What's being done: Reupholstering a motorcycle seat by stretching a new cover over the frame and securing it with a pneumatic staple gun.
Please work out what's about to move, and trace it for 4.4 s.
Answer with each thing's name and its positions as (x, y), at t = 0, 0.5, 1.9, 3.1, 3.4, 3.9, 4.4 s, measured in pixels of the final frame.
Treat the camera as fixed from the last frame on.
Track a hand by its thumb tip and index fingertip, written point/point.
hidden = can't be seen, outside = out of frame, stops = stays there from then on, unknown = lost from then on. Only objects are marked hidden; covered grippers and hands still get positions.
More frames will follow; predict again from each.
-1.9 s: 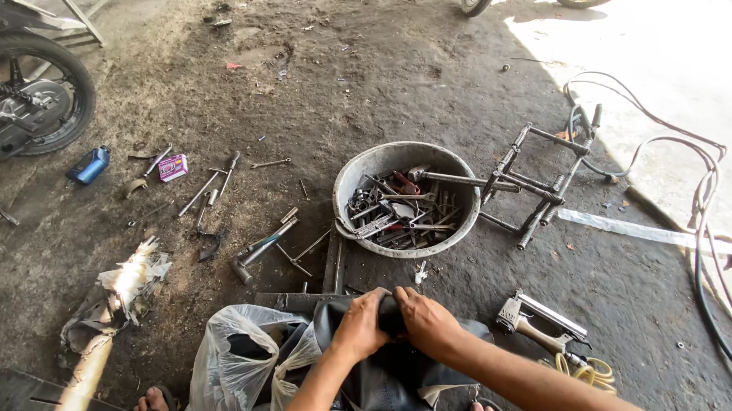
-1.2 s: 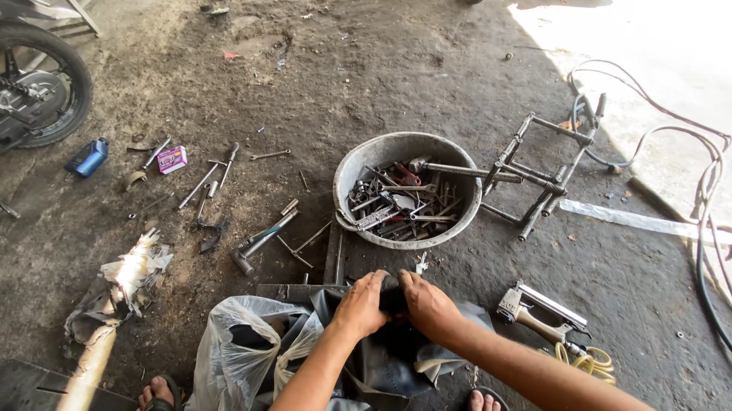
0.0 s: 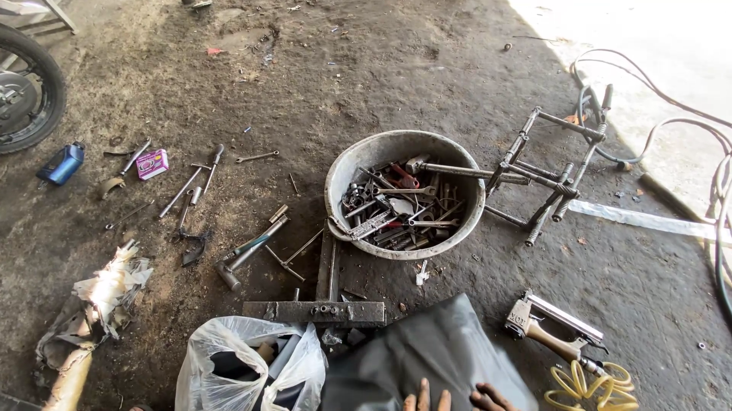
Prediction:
motorcycle seat with black vinyl cover: (426, 363) (420, 365) (426, 307) (429, 315) (404, 320) (408, 336) (408, 335)
right hand: (477, 403)/(470, 392) outside/(464, 404) (431, 275)/(428, 235) (444, 267)/(457, 269) (414, 276)/(417, 266) (424, 304)/(431, 281) (491, 323)/(450, 280)

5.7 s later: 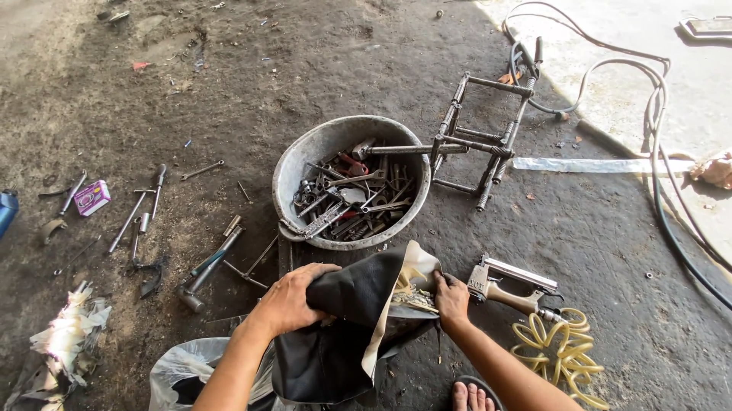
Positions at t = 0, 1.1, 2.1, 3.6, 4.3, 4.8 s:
motorcycle seat with black vinyl cover: (352, 325) (356, 333) (357, 341) (365, 337) (368, 329) (370, 324)
pneumatic staple gun with yellow coiled hose: (512, 288) (512, 288) (512, 288) (512, 288) (504, 285) (523, 267)
left hand: (327, 316)/(337, 268) (362, 304)/(363, 264) (352, 315)/(327, 257) (350, 315)/(339, 272) (354, 308)/(344, 273) (355, 308)/(342, 273)
right hand: (437, 274)/(436, 276) (363, 297)/(359, 225) (364, 303)/(341, 265) (361, 303)/(353, 269) (495, 307)/(494, 289) (517, 288)/(522, 283)

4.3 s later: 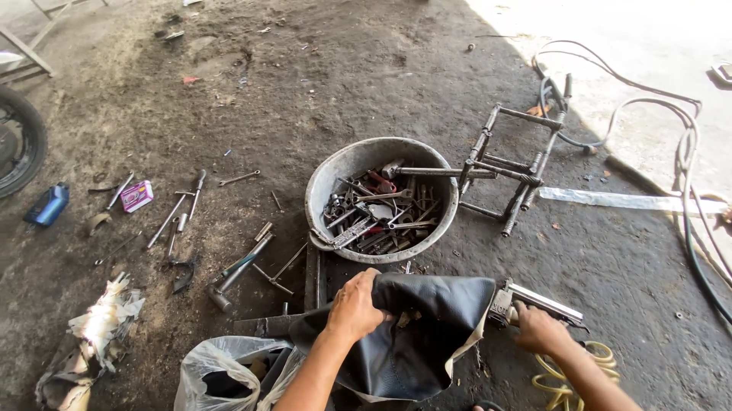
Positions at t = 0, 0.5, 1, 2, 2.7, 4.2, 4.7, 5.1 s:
motorcycle seat with black vinyl cover: (400, 337) (403, 332) (399, 331) (399, 336) (401, 336) (391, 332) (371, 336) (363, 344)
pneumatic staple gun with yellow coiled hose: (533, 311) (557, 293) (426, 325) (417, 335) (398, 335) (552, 318) (573, 351) (575, 346)
left hand: (388, 315)/(380, 281) (389, 315)/(378, 280) (392, 315)/(379, 277) (375, 308)/(380, 276) (381, 306)/(379, 269) (366, 330)/(356, 278) (334, 342)/(324, 303) (321, 358)/(323, 316)
right hand: (522, 333)/(521, 315) (548, 313)/(553, 310) (430, 359)/(423, 341) (420, 366)/(420, 333) (407, 369)/(400, 330) (537, 340)/(536, 332) (538, 342)/(536, 312) (426, 330)/(421, 311)

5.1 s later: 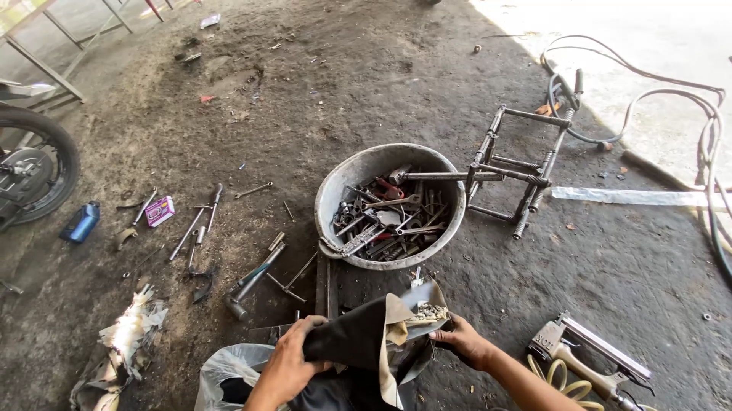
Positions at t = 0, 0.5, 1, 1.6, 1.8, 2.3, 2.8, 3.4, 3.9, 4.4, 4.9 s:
motorcycle seat with black vinyl cover: (368, 352) (396, 352) (409, 349) (407, 348) (406, 347) (406, 352) (404, 353) (395, 358) (396, 361) (401, 360) (403, 362)
left hand: (326, 367)/(326, 325) (310, 409)/(333, 358) (416, 307)/(389, 284) (419, 315)/(418, 300) (419, 317)/(418, 302) (418, 310)/(417, 299) (422, 319)/(417, 301) (405, 359)/(378, 320) (380, 354)/(375, 350) (422, 378)/(408, 374) (407, 346)/(395, 311)
right hand: (431, 335)/(426, 317) (442, 347)/(426, 282) (446, 354)/(433, 272) (438, 324)/(416, 284) (438, 323)/(419, 290) (456, 308)/(434, 290) (436, 335)/(406, 287) (440, 323)/(413, 311) (427, 318)/(419, 311) (442, 327)/(414, 316) (440, 326)/(413, 316)

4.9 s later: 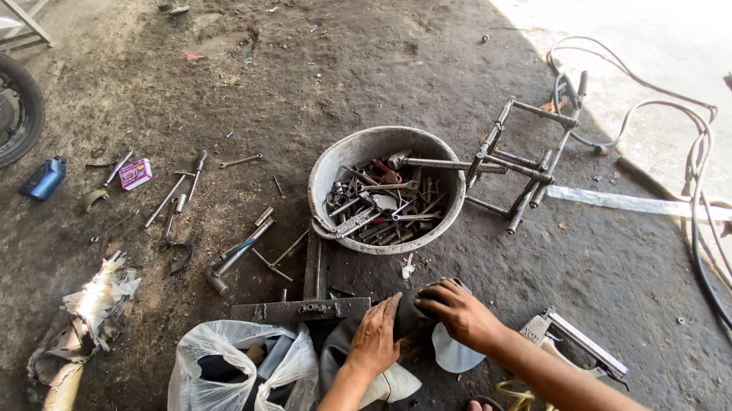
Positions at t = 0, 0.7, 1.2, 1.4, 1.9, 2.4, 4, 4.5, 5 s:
motorcycle seat with black vinyl cover: (400, 345) (401, 348) (402, 346) (401, 344) (411, 360) (419, 362) (437, 325) (433, 284) (419, 295)
left hand: (404, 330)/(395, 294) (394, 331)/(395, 304) (414, 343)/(398, 298) (398, 333)/(392, 306) (386, 326)/(384, 310) (400, 322)/(401, 312) unknown
right hand: (443, 313)/(417, 301) (423, 343)/(415, 313) (416, 314)/(400, 288) (416, 309)/(405, 291) (423, 313)/(422, 314) (428, 326)/(423, 309) (460, 267)/(452, 258) (488, 249)/(481, 236) (466, 255)/(460, 243)

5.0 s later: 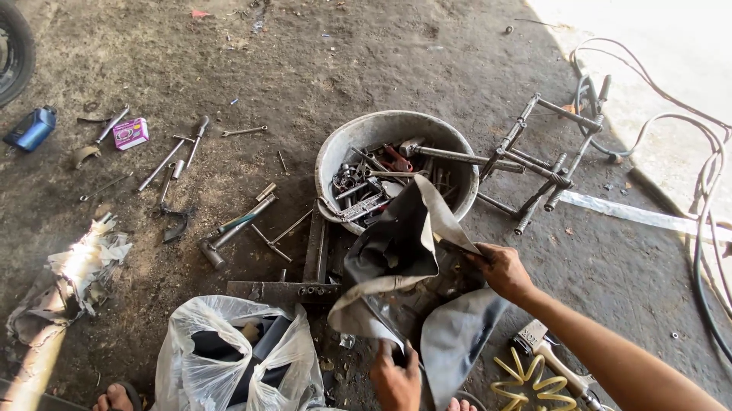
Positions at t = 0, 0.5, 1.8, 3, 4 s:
motorcycle seat with black vinyl cover: (421, 291) (440, 348) (442, 355) (449, 363) (449, 364)
left hand: (410, 344)/(403, 350) outside/(494, 369) (416, 326)/(413, 314) (426, 330)/(425, 340) (417, 350)/(417, 350)
right hand: (472, 254)/(467, 241) (438, 299)/(443, 298) (429, 316)/(432, 313) (431, 318)/(422, 309) (421, 327)/(424, 328)

